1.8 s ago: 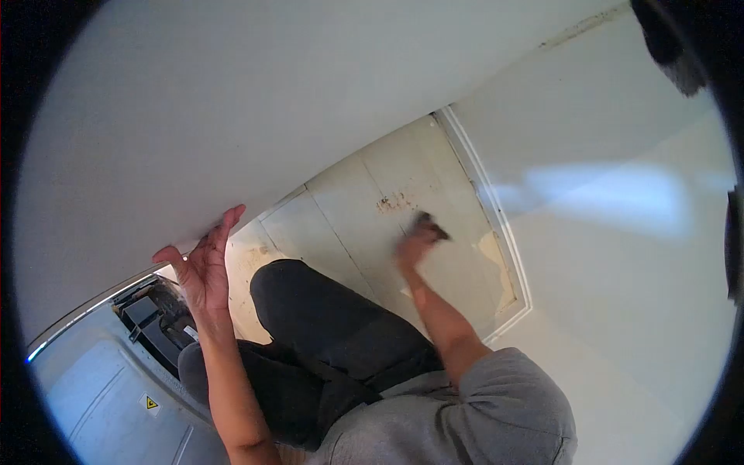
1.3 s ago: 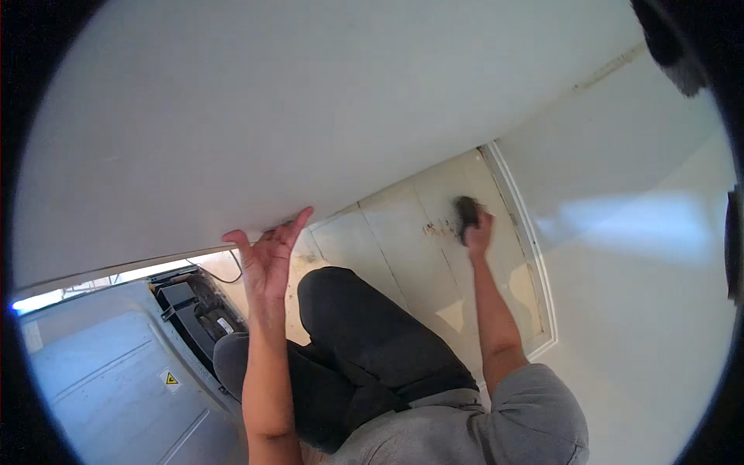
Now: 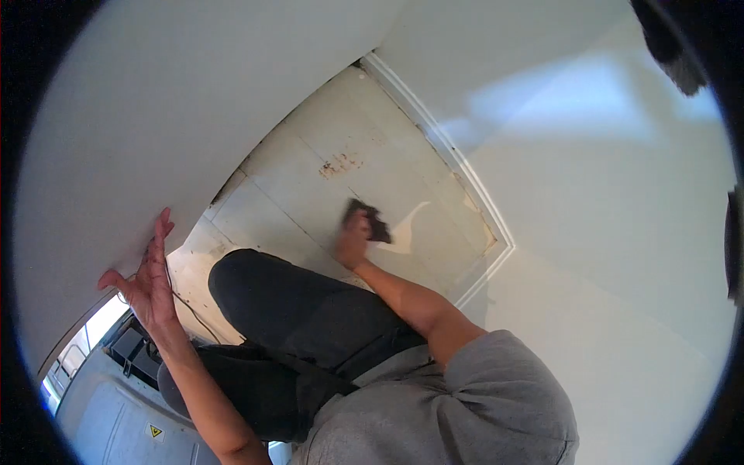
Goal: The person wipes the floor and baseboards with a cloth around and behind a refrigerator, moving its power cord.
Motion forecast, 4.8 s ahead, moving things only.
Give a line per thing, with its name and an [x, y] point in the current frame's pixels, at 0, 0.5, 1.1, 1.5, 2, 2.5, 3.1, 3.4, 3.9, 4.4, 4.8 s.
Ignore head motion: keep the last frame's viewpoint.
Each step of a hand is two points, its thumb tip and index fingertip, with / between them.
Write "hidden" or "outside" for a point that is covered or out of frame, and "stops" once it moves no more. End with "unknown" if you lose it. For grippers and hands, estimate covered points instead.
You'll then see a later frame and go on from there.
dark brown cleaning cloth: [369, 220] [463, 226] [448, 234] [448, 217] [449, 199] [434, 279] [238, 206] [347, 142] [302, 157] [268, 170] [260, 179]
left hand: [104, 279]/[143, 225] [101, 277]/[155, 229] [101, 276]/[155, 229] [105, 277]/[154, 226] [102, 275]/[151, 227] [101, 274]/[146, 225] [110, 270]/[138, 221] [113, 268]/[143, 221] [118, 269]/[124, 250] [90, 282]/[134, 236] [106, 354]/[121, 303]
right hand: [350, 233]/[356, 213] [449, 237]/[462, 227] [429, 250]/[443, 242] [429, 225]/[437, 222] [442, 208]/[455, 198] [425, 283]/[433, 279] [244, 204]/[249, 184] [340, 170]/[339, 148] [283, 182]/[286, 167] [302, 163]/[293, 151] [285, 176]/[270, 172]

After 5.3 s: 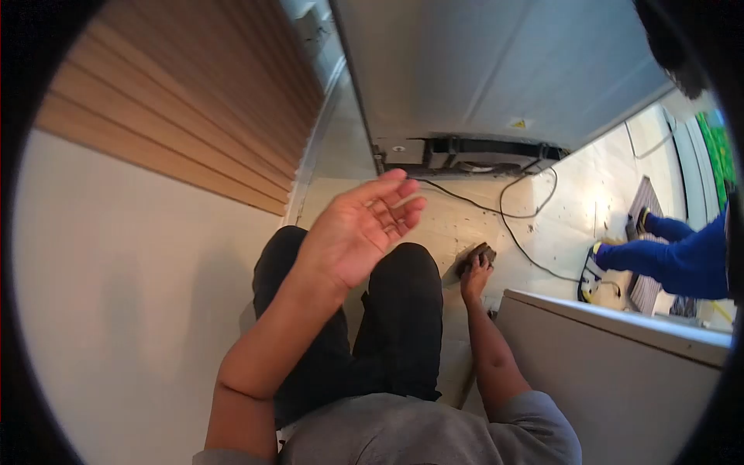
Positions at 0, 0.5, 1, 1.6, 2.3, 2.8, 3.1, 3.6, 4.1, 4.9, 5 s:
dark brown cleaning cloth: [478, 256] [456, 271] [455, 269] [280, 296] [293, 262] [377, 249] [284, 281] [292, 268] [298, 246] [320, 222] [316, 224]
left hand: [390, 183]/[400, 177] [225, 201]/[239, 193] [179, 302]/[187, 291] [189, 332]/[194, 326] [187, 339]/[192, 332] [180, 339]/[184, 331] [193, 335]/[194, 326] [190, 320]/[189, 311] [185, 295]/[178, 282] [198, 301]/[189, 284] [202, 301]/[194, 284]
right hand: [467, 270]/[475, 253] [447, 286]/[453, 268] [449, 287]/[454, 268] [296, 307]/[284, 309] [315, 265]/[298, 268] [387, 256]/[382, 256] [297, 291]/[288, 292] [295, 280]/[286, 272] [302, 258]/[294, 250] [341, 228]/[324, 222] [337, 230]/[318, 226]

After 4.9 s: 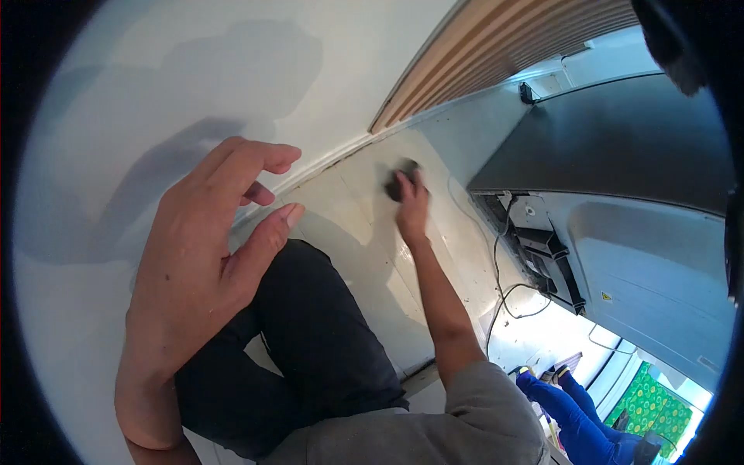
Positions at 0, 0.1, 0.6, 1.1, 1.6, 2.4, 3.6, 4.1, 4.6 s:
dark brown cleaning cloth: [401, 179] [388, 172] [450, 203] [421, 128] [438, 302] [465, 271] [486, 293] [304, 206] [494, 342]
left hand: [283, 212]/[292, 153] [294, 220]/[301, 164] [277, 218]/[282, 170] [271, 249]/[275, 205] [308, 250]/[321, 207] [315, 256]/[327, 214] [271, 266]/[276, 221] [345, 287]/[366, 244] [345, 277]/[368, 233]
right hand: [414, 204]/[405, 184] [402, 198]/[391, 177] [456, 215]/[461, 196] [397, 137]/[413, 129] [441, 310]/[441, 305] [454, 275]/[459, 268] [485, 299]/[493, 282] [300, 235]/[289, 221] [469, 342]/[470, 340]

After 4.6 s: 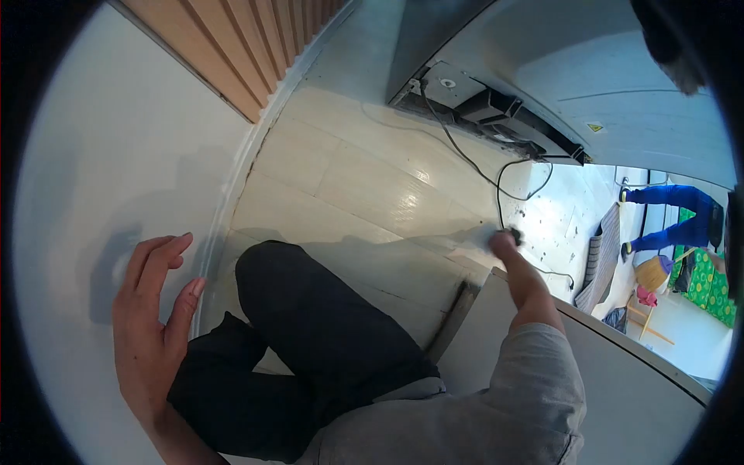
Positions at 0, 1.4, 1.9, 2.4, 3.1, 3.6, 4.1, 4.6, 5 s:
dark brown cleaning cloth: [513, 236] [449, 144] [456, 170] [551, 219] [464, 176] [446, 195] [332, 77] [299, 214] [528, 251]
left hand: [192, 284]/[185, 238] [195, 283]/[190, 249] [187, 297]/[182, 262] [172, 309]/[168, 271] [169, 312]/[163, 272] [164, 316]/[152, 278] [169, 335]/[159, 291] [181, 312]/[177, 272] [198, 300]/[194, 262]
right hand: [487, 248]/[488, 246] [452, 167]/[445, 150] [465, 196]/[462, 179] [543, 213]/[543, 214] [461, 198]/[461, 190] [418, 192]/[435, 177] [306, 86]/[312, 67] [314, 253]/[296, 247] [496, 235]/[499, 235]

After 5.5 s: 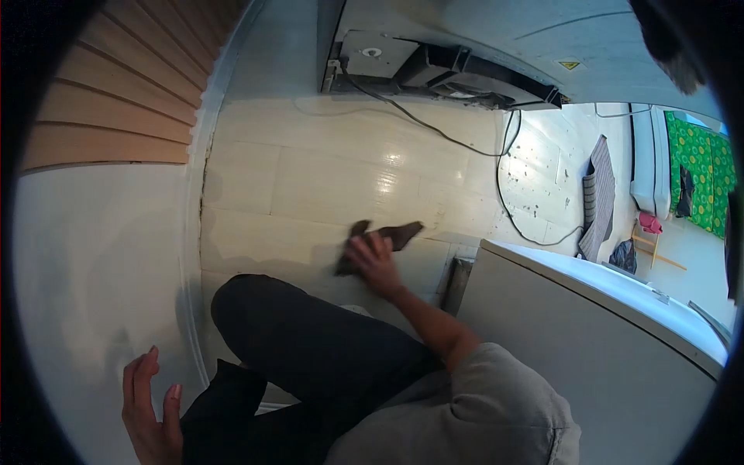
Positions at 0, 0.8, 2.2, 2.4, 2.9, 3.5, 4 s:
dark brown cleaning cloth: [377, 241] [438, 256] [424, 233] [476, 177] [267, 158] [505, 166] [512, 194]
right hand: [364, 266]/[352, 248] [424, 267]/[433, 247] [429, 246]/[424, 242] [447, 185]/[446, 180] [282, 186]/[268, 177] [500, 171]/[506, 167] [502, 190]/[509, 186]

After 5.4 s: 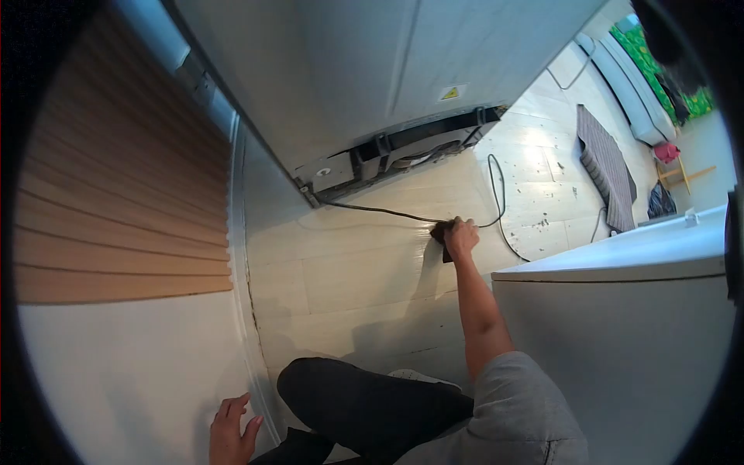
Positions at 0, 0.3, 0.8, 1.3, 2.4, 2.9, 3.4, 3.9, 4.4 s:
dark brown cleaning cloth: [444, 236] [495, 216] [495, 191] [529, 171] [565, 197] [539, 192] [530, 192] [442, 297] [439, 245]
black refrigerator power cord: [463, 224] [472, 214] [467, 191] [403, 222] [509, 299] [230, 108] [108, 127] [322, 260] [191, 260]
left hand: [256, 418]/[247, 395] [364, 339]/[381, 293] [358, 241]/[354, 282] [188, 275]/[203, 301] [545, 137]/[487, 171] unknown
right hand: [448, 226]/[453, 220] [496, 224]/[502, 206] [502, 184]/[509, 165] [533, 169]/[537, 149] [586, 138]/[550, 123] [532, 167]/[532, 163] [537, 167]/[535, 155] [437, 270]/[406, 258] [425, 227]/[428, 217]

